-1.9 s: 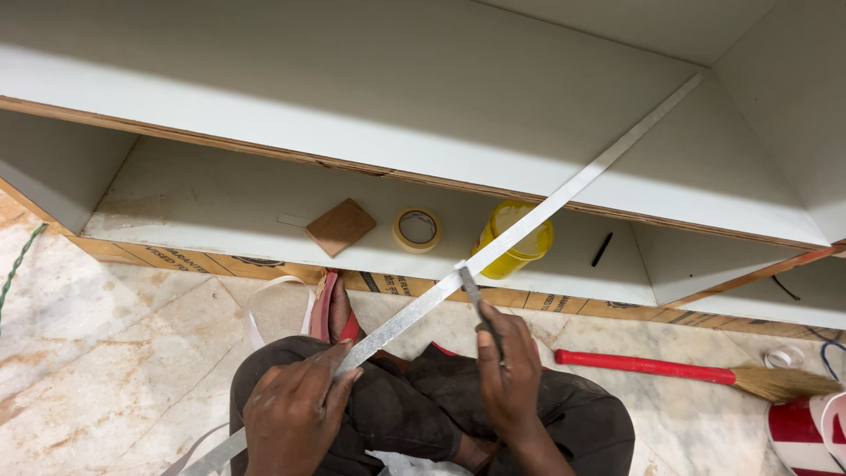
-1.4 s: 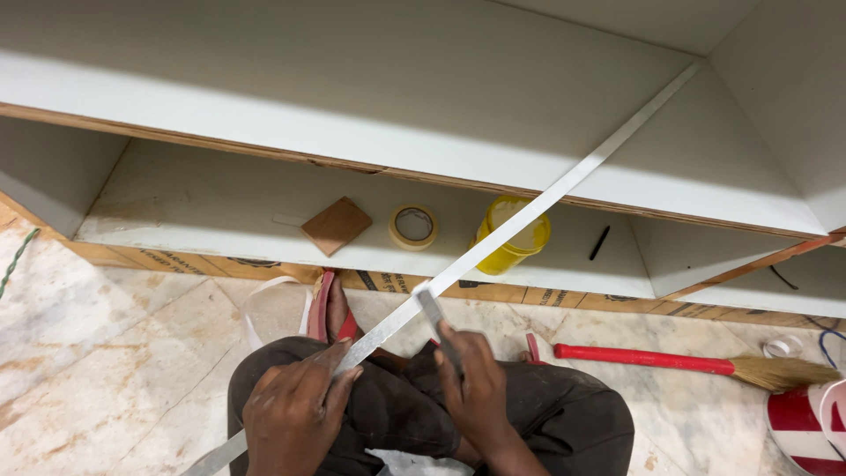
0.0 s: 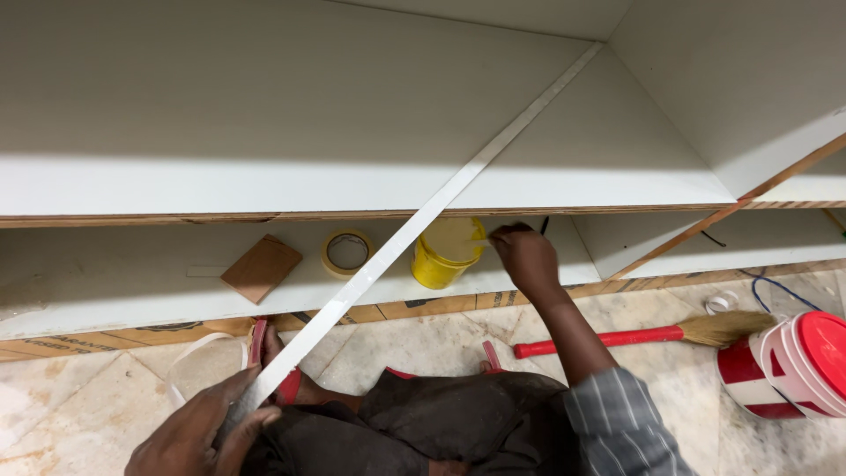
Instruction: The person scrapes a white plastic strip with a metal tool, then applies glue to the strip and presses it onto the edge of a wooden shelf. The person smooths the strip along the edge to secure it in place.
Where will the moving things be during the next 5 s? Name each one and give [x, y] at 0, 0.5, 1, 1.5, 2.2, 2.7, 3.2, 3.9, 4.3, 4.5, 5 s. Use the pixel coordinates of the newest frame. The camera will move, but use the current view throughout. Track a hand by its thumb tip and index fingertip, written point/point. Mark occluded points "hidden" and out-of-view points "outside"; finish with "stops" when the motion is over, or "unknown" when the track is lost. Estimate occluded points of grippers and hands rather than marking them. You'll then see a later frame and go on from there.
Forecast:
long white plastic edge strip: [387, 255] [400, 264] [392, 273] [367, 253] [370, 292] [343, 350] [339, 361] [338, 362] [331, 369] stops
flat metal scraper blade: [486, 239] [473, 246] [461, 251] [491, 241] [473, 302] [381, 347] [369, 394] [330, 473] [355, 449] [342, 445] [386, 408]
left hand: [277, 411]/[250, 371] [281, 437]/[256, 379] [257, 457]/[251, 396] [215, 470]/[192, 440] outside outside outside outside outside stops
right hand: [493, 239]/[492, 235] [446, 238]/[446, 219] [462, 243]/[462, 241] [505, 246]/[502, 249] [490, 338]/[468, 308] [374, 390]/[382, 340] [367, 429]/[369, 385] outside/[326, 468] [389, 461]/[353, 437] [373, 453]/[336, 431] [409, 455]/[395, 414]

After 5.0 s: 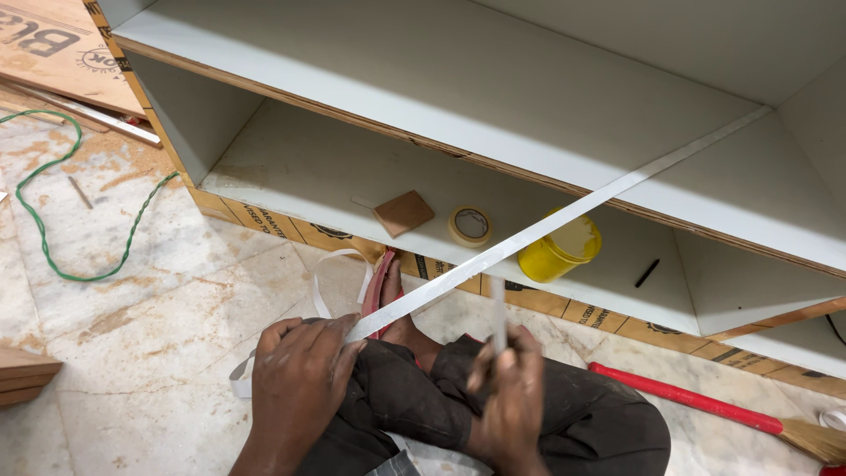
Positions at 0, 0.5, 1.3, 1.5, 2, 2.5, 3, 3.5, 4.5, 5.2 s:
flat metal scraper blade: [498, 317] [496, 280] [536, 259] [514, 264] [512, 263] [522, 265] [472, 311] [494, 282] [471, 296] [513, 284]
right hand: [507, 355]/[502, 327] [504, 310]/[502, 283] [547, 294]/[543, 269] [526, 295]/[523, 268] [516, 301]/[517, 275] [535, 300]/[529, 277] [469, 341]/[478, 315] [510, 312]/[505, 287] [492, 323]/[476, 299] [521, 322]/[522, 298]

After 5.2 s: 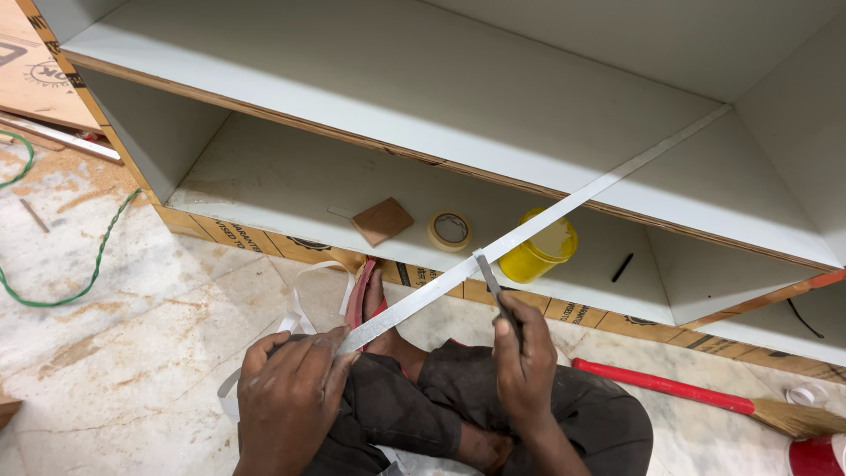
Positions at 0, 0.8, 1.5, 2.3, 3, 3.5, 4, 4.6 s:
flat metal scraper blade: [493, 287] [433, 318] [428, 309] [443, 324] [450, 311] [410, 326] [433, 339] [413, 328]
left hand: [353, 354]/[338, 334] [351, 354]/[337, 333] [352, 354]/[338, 328] [351, 355]/[338, 328] [351, 352]/[326, 329] [353, 350]/[324, 317] stops
right hand: [502, 324]/[503, 300] [428, 354]/[439, 328] [441, 343]/[438, 319] [457, 360]/[456, 334] [460, 350]/[459, 323] [416, 367]/[421, 336] [446, 377]/[447, 349] [430, 370]/[427, 339]

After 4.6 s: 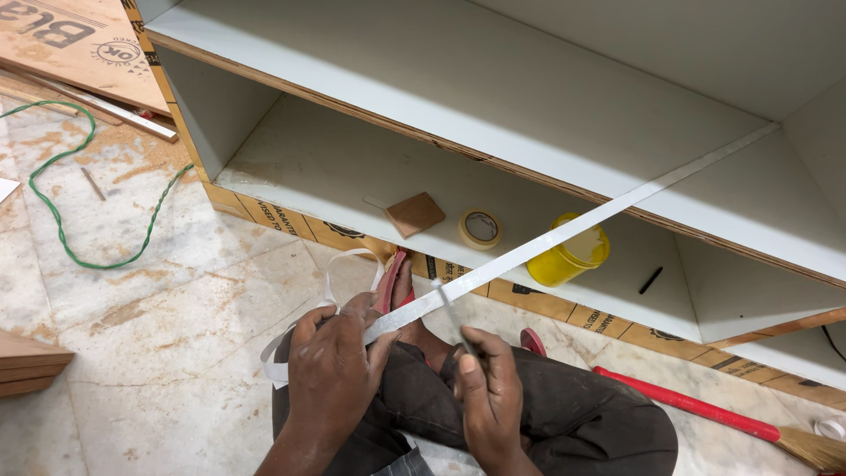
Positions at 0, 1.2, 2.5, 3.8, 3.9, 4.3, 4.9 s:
long white plastic edge strip: [501, 264] [501, 257] [483, 265] [471, 268] [468, 258] [480, 259] [510, 258]
flat metal scraper blade: [453, 317] [484, 320] [471, 295] [481, 315] [491, 339] [635, 261] [620, 255]
left hand: [396, 333]/[368, 297] [398, 326]/[368, 287] [299, 374]/[269, 339] [246, 367]/[263, 328] [238, 365]/[247, 327] [245, 305]/[263, 298] [442, 252]/[435, 249]
right hand: [468, 359]/[465, 329] [488, 330]/[464, 316] [470, 294]/[460, 284] [481, 310]/[468, 311] [495, 340]/[477, 332] [655, 273]/[654, 269] [589, 246]/[594, 242]

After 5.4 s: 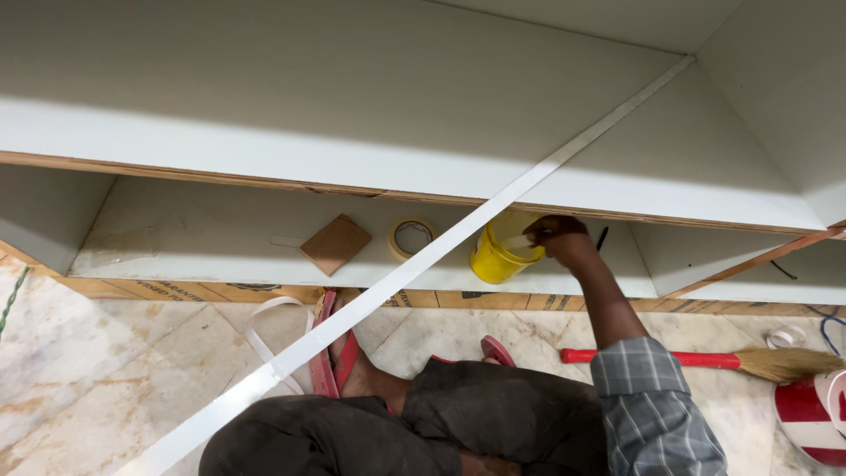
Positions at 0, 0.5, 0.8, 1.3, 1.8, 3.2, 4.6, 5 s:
long white plastic edge strip: [410, 270] [382, 274] [367, 288] [326, 379] [316, 389] [333, 379] [345, 370] [340, 365]
flat metal scraper blade: [524, 241] [535, 252] [491, 333] [266, 450] [252, 461] [293, 438] [274, 420] [285, 411]
left hand: [275, 335]/[269, 329] outside/[61, 467] outside outside outside outside outside outside
right hand: [529, 236]/[526, 233] [552, 254]/[547, 254] [505, 352]/[494, 348] outside outside outside/[321, 462] outside/[303, 452] [305, 467]/[310, 442]

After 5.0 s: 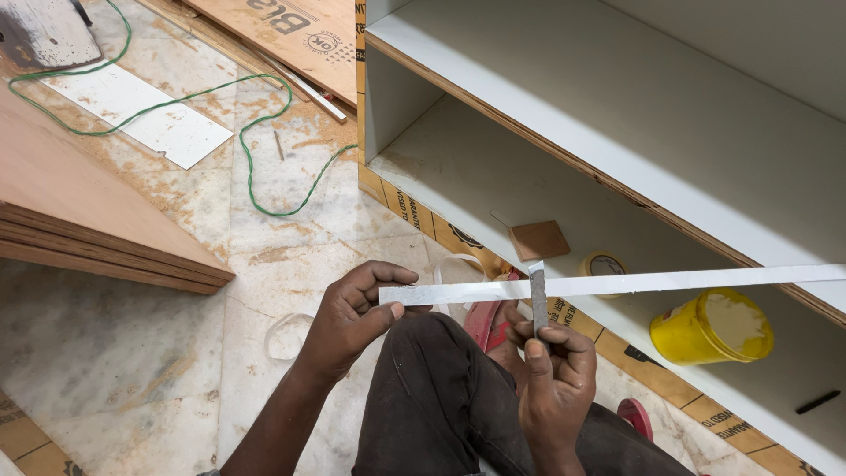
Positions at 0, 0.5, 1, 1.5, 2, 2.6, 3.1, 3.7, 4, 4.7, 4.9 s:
flat metal scraper blade: [539, 300] [530, 293] [526, 291] [527, 291] [525, 288] [529, 288] [543, 310] [494, 324] [543, 309] [509, 299] [525, 297]
left hand: [397, 310]/[410, 280] [401, 289]/[415, 287] [403, 287]/[412, 268] [395, 272]/[414, 271] [404, 280]/[411, 266] [365, 287]/[387, 278] [371, 289]/[391, 281] stops
right hand: [534, 344]/[543, 332] [529, 331]/[542, 318] [525, 329]/[539, 315] [526, 328]/[540, 314] [523, 326]/[538, 313] [527, 325]/[540, 312] [550, 348]/[554, 325] [513, 364]/[511, 336] [550, 352]/[549, 330] [527, 342]/[522, 321] [530, 341]/[531, 321]

